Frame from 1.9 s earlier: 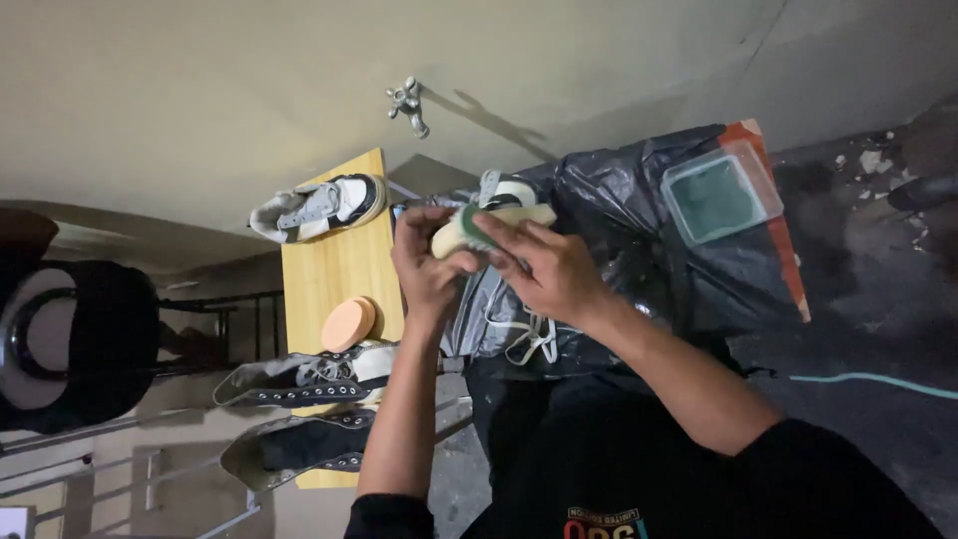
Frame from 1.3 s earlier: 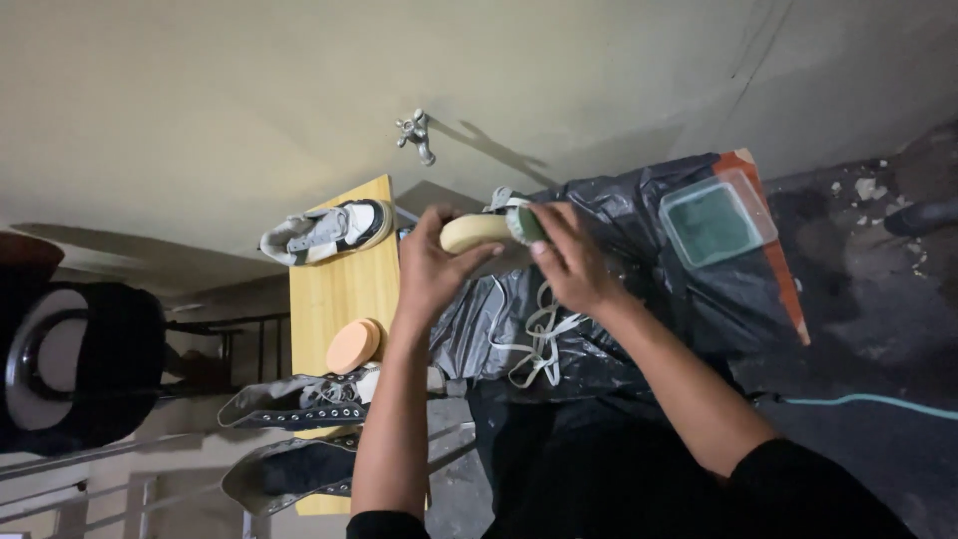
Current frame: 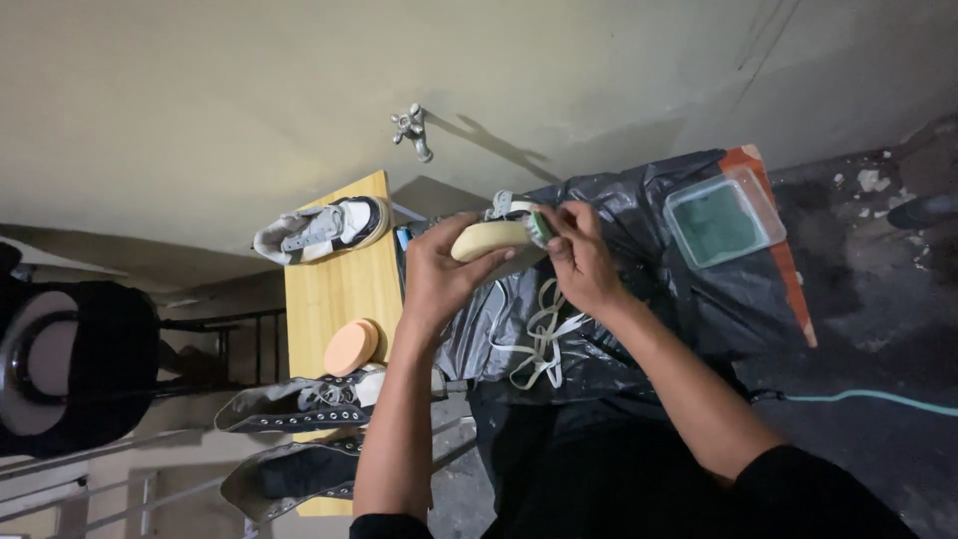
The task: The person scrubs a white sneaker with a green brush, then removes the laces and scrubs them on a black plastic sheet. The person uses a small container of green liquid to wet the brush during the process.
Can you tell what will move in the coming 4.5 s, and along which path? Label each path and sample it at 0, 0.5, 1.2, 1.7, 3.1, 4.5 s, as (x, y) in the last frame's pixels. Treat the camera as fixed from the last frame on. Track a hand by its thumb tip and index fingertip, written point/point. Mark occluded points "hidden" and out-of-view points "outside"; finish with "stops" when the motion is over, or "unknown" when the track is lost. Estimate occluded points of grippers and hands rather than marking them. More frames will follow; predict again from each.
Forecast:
white and black sneaker: (494, 240) (496, 236) (497, 224) (502, 235) (465, 270) (494, 298)
green scrub brush: (540, 229) (543, 234) (532, 190) (535, 200) (487, 239) (539, 227)
left hand: (515, 253)/(488, 217) (514, 253)/(487, 215) (521, 215)/(473, 175) (511, 270)/(469, 195) (460, 291)/(454, 257) (452, 348)/(437, 323)
right hand: (557, 238)/(536, 204) (557, 243)/(542, 214) (548, 217)/(534, 170) (510, 258)/(531, 185) (483, 231)/(484, 225) (545, 212)/(552, 193)

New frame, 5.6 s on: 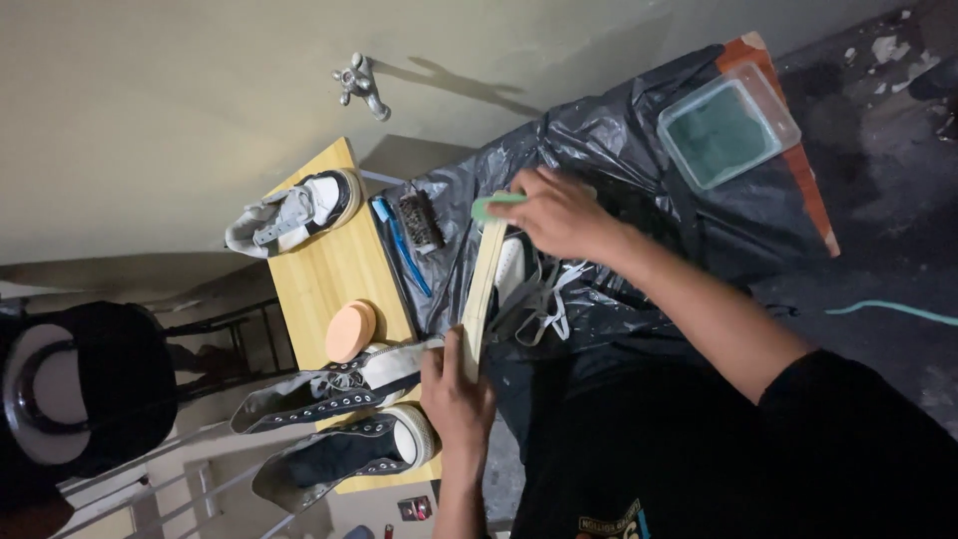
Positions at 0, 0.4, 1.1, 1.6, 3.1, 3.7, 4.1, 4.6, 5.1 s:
white and black sneaker: (494, 287) (489, 294) (494, 290) (476, 282) (470, 238) (477, 240) (486, 242) (489, 242) (502, 234)
green scrub brush: (504, 205) (486, 269) (491, 239) (525, 141) (520, 189) (511, 185) (501, 178) (479, 197) (503, 189)
left hand: (471, 379)/(456, 329) (474, 378)/(458, 333) (483, 372)/(457, 337) (444, 353)/(412, 335) (456, 276)/(419, 189) (467, 227)/(429, 183) (476, 240)/(441, 189) (482, 242)/(440, 183) (499, 219)/(442, 177)
right hand: (515, 215)/(483, 212) (504, 274)/(471, 275) (518, 243)/(467, 243) (518, 162)/(511, 149) (533, 175)/(511, 171) (520, 185)/(506, 175) (509, 175)/(492, 161) (494, 188)/(469, 158) (515, 186)/(495, 147)

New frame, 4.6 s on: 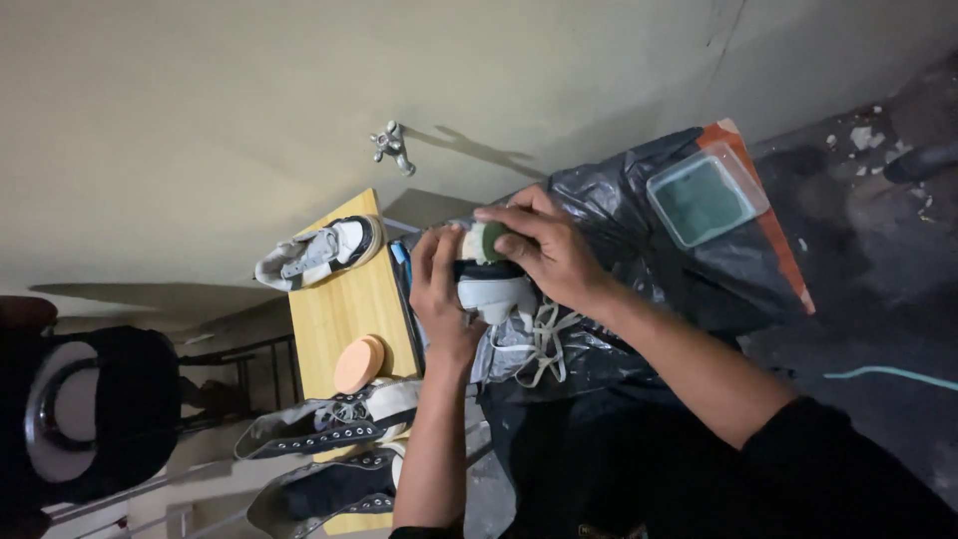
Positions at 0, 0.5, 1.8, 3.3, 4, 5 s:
white and black sneaker: (494, 279) (506, 273) (464, 327) (488, 352) (497, 344) (502, 238)
green scrub brush: (488, 241) (509, 235) (475, 306) (484, 316) (539, 298) (665, 319)
left hand: (488, 278)/(456, 226) (504, 261)/(458, 222) (447, 334)/(415, 315) (469, 373)/(466, 369) (462, 382)/(459, 370) (460, 180)/(462, 182)
right hand: (501, 233)/(482, 208) (519, 233)/(504, 200) (494, 317)/(465, 281) (496, 319)/(489, 318) (549, 306)/(537, 300) (654, 348)/(649, 311)

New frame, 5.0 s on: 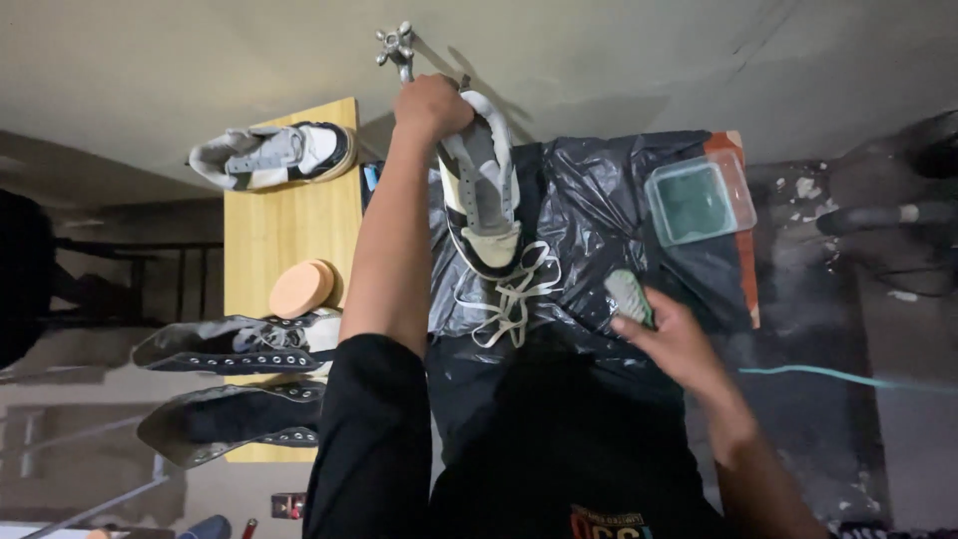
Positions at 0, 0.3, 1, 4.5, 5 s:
green scrub brush: (630, 299) (588, 315) (514, 297) (531, 286) (601, 268)
white shoelaces: (510, 299) (510, 299) (510, 299) (436, 365) (542, 287)
left hand: (454, 110)/(454, 114) (454, 115)/(451, 116) (438, 225)/(436, 202) unknown
right hand: (615, 324)/(615, 289) (570, 327)/(576, 298) (529, 310)/(520, 300) (420, 300)/(446, 286) (516, 273)/(515, 250)

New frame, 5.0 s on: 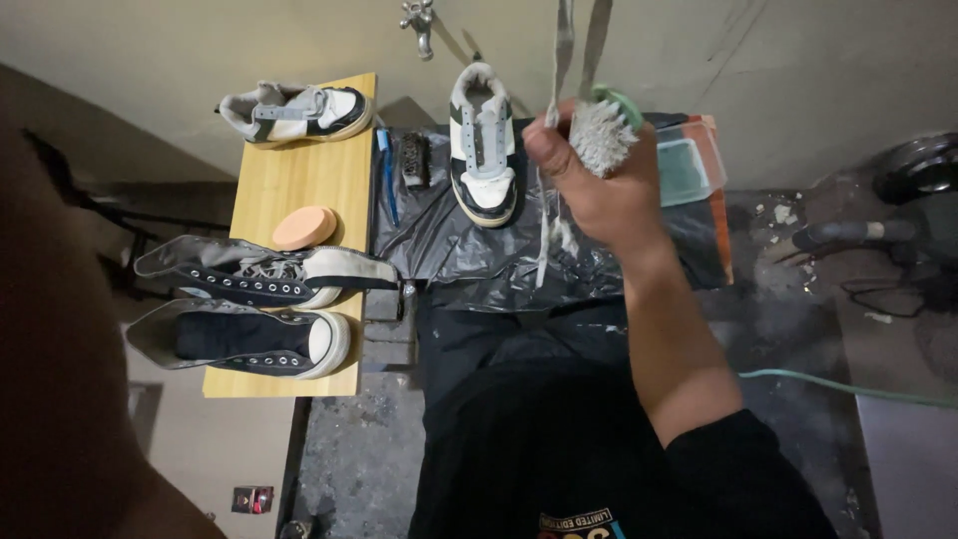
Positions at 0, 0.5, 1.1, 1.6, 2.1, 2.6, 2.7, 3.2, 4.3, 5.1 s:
green scrub brush: (603, 135) (715, 88) (681, 69) (619, 132) (684, 136) (680, 168) (685, 160) (697, 146) (551, 240) (585, 202)
white shoelaces: (555, 120) (572, 50) (577, 112) (553, 189) (570, 200) (568, 206) (570, 202) (562, 207) (557, 228) (548, 233)
right hand: (531, 135)/(531, 122) (634, 78)/(625, 82) (616, 64)/(606, 69) (595, 124)/(588, 134) (686, 141)/(690, 126) (691, 177)/(685, 157) (693, 178)/(689, 147) (682, 162)/(698, 135) (586, 195)/(586, 179) (571, 214)/(569, 207)

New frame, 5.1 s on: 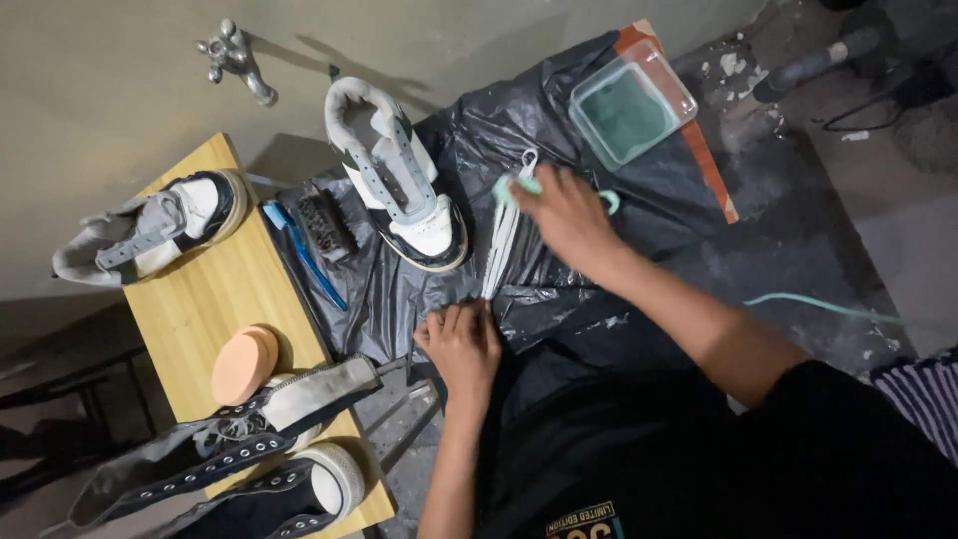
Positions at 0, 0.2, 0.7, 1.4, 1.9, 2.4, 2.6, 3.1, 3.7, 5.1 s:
green scrub brush: (531, 190) (545, 158) (539, 187) (538, 186) (516, 247) (512, 248) (523, 241) (507, 239) (503, 250) (538, 193)
right hand: (522, 211)/(517, 202) (532, 179)/(528, 155) (537, 207)/(522, 184) (538, 197)/(521, 188) (526, 262)/(501, 253) (519, 252)/(500, 239) (531, 252)/(505, 244) (525, 249)/(493, 238) (509, 265)/(494, 252) (530, 211)/(519, 202)

